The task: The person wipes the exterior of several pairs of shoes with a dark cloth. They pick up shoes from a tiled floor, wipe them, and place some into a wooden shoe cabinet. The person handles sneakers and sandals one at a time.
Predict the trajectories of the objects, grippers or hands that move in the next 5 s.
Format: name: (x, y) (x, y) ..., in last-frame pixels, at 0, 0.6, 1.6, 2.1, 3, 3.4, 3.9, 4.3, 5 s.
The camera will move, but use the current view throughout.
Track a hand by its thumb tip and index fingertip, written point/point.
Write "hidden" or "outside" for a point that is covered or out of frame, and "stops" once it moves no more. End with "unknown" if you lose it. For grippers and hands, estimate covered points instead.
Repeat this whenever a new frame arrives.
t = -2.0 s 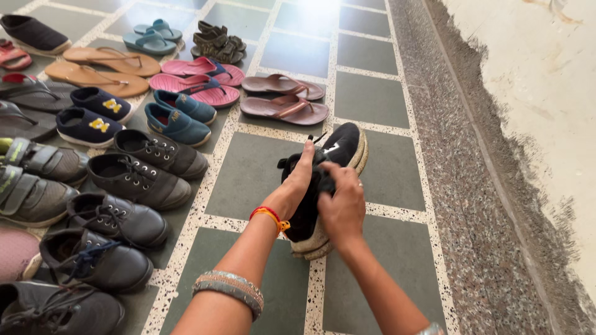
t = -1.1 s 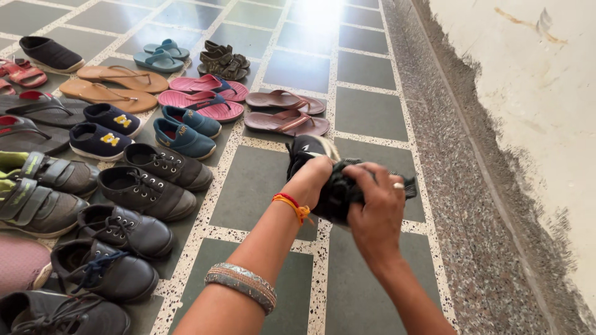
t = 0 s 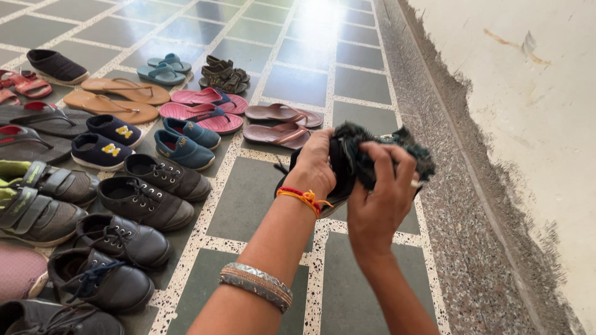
black sneaker with cream sole: (328, 175) (327, 168) (332, 152) (331, 149) (325, 159) (325, 159) (330, 161) (322, 162) (305, 202)
dark cloth: (377, 156) (366, 144) (341, 177) (319, 206) (356, 173) (347, 190) (339, 213) (335, 215) (345, 172)
left hand: (339, 126)/(344, 128) (331, 115)/(341, 123) (314, 121)/(318, 125) (309, 119)/(310, 126) (309, 124)/(314, 129) (307, 121)/(312, 127) (313, 122)/(320, 125) (300, 124)/(309, 129) (290, 140)/(264, 137)
right hand: (362, 173)/(367, 146) (360, 169)/(365, 137) (327, 197)/(341, 178) (313, 216)/(325, 196) (354, 175)/(367, 163) (350, 179)/(362, 171) (343, 213)/(353, 199) (335, 220)/(343, 201) (355, 173)/(349, 162)

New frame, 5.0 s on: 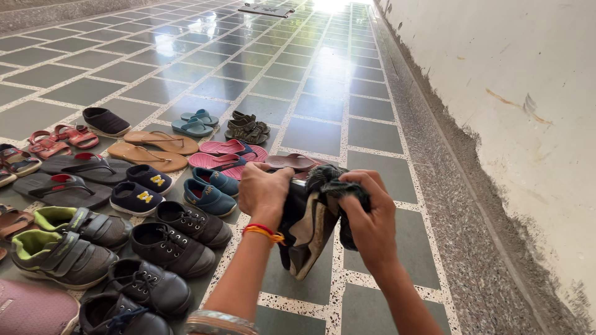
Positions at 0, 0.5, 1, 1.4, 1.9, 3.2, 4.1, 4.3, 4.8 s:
black sneaker with cream sole: (307, 223) (303, 225) (288, 225) (284, 219) (285, 214) stops
dark cloth: (340, 194) (335, 259) (320, 256) (317, 245) (328, 208) (318, 169) (316, 261) (322, 213) (322, 230)
left hand: (289, 171)/(266, 170) (287, 173)/(276, 171) (274, 171)/(269, 167) (261, 170)/(254, 170) (253, 168)/(251, 169) (253, 170)/(250, 169) (244, 171)/(241, 171) (243, 172)/(241, 173) (243, 173)/(239, 175)
right hand: (348, 193)/(342, 185) (342, 228)/(334, 229) (331, 233)/(318, 229) (325, 220)/(317, 215) (321, 216)/(323, 203) (318, 178)/(315, 163) (317, 246)/(313, 237) (321, 217)/(315, 208) (319, 231)/(316, 221)

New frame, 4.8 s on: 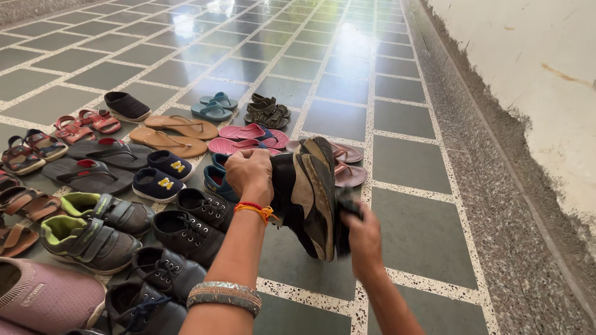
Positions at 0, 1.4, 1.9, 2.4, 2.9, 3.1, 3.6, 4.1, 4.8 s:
black sneaker with cream sole: (305, 195) (379, 191) (385, 185) (355, 170) (384, 159) (408, 123) outside hidden hidden
dark cloth: (346, 216) (385, 233) (385, 233) (385, 233) (385, 233) (385, 233) (385, 233) (385, 233) hidden
left hand: (265, 152)/(261, 154) (417, 153)/(414, 149) (418, 200)/(411, 187) (385, 188)/(359, 179) (424, 179)/(390, 183) (458, 149)/(415, 153) outside unknown
right hand: (344, 217)/(340, 206) (431, 162)/(418, 156) (419, 211)/(403, 197) (389, 200)/(375, 194) (419, 199)/(407, 184) (446, 182)/(437, 153) outside unknown

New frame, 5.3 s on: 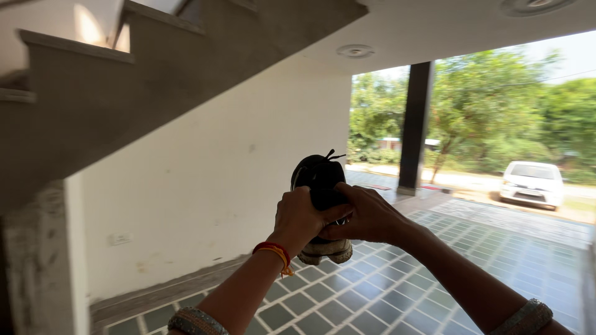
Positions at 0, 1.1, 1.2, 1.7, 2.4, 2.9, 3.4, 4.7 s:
black sneaker with cream sole: (321, 194) (19, 192) outside hidden hidden hidden hidden hidden
left hand: (354, 213)/(316, 212) (139, 213)/(79, 219) (98, 219)/(37, 233) outside unknown
right hand: (325, 236)/(336, 207) (94, 256)/(104, 197) (42, 268)/(58, 204) outside unknown

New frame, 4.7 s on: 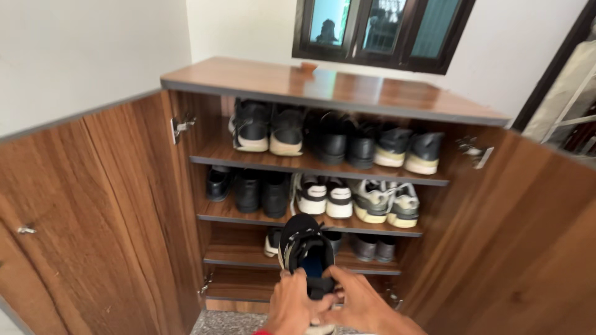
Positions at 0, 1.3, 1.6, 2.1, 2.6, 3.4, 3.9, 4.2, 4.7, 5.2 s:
black sneaker with cream sole: (306, 256) (254, 243) (259, 241) (260, 242) (252, 242) (252, 242) hidden hidden hidden hidden
left hand: (331, 301)/(305, 284) (265, 259)/(255, 249) (266, 250)/(258, 238) (267, 248)/(261, 238) (283, 256)/(273, 243) outside/(506, 333) unknown
right hand: (319, 322)/(322, 288) (261, 268)/(264, 254) (263, 255)/(272, 240) (268, 251)/(277, 248) (283, 258)/(284, 246) outside unknown

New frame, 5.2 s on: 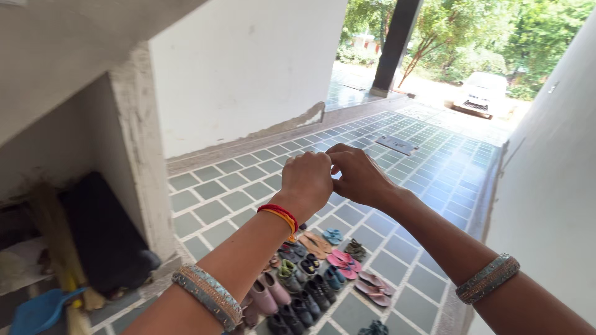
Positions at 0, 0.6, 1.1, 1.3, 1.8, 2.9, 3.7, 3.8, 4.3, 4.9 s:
dark cloth: (374, 329) (374, 329) (374, 329) (374, 329) (374, 329) (406, 299) (304, 311) (301, 314) (298, 309) outside
left hand: (321, 180)/(323, 175) (400, 186)/(399, 181) (399, 212)/(397, 210) (396, 224)/(393, 222) (409, 269)/(405, 267) (400, 293)/(398, 284) (312, 291)/(302, 285) (308, 291)/(300, 290) (289, 298)/(286, 297) outside
right hand: (325, 182)/(318, 167) (404, 187)/(400, 176) (401, 215)/(395, 204) (396, 228)/(393, 219) (406, 268)/(404, 266) (399, 293)/(401, 285) (309, 291)/(303, 289) (303, 294)/(298, 293) (293, 301)/(289, 299) outside

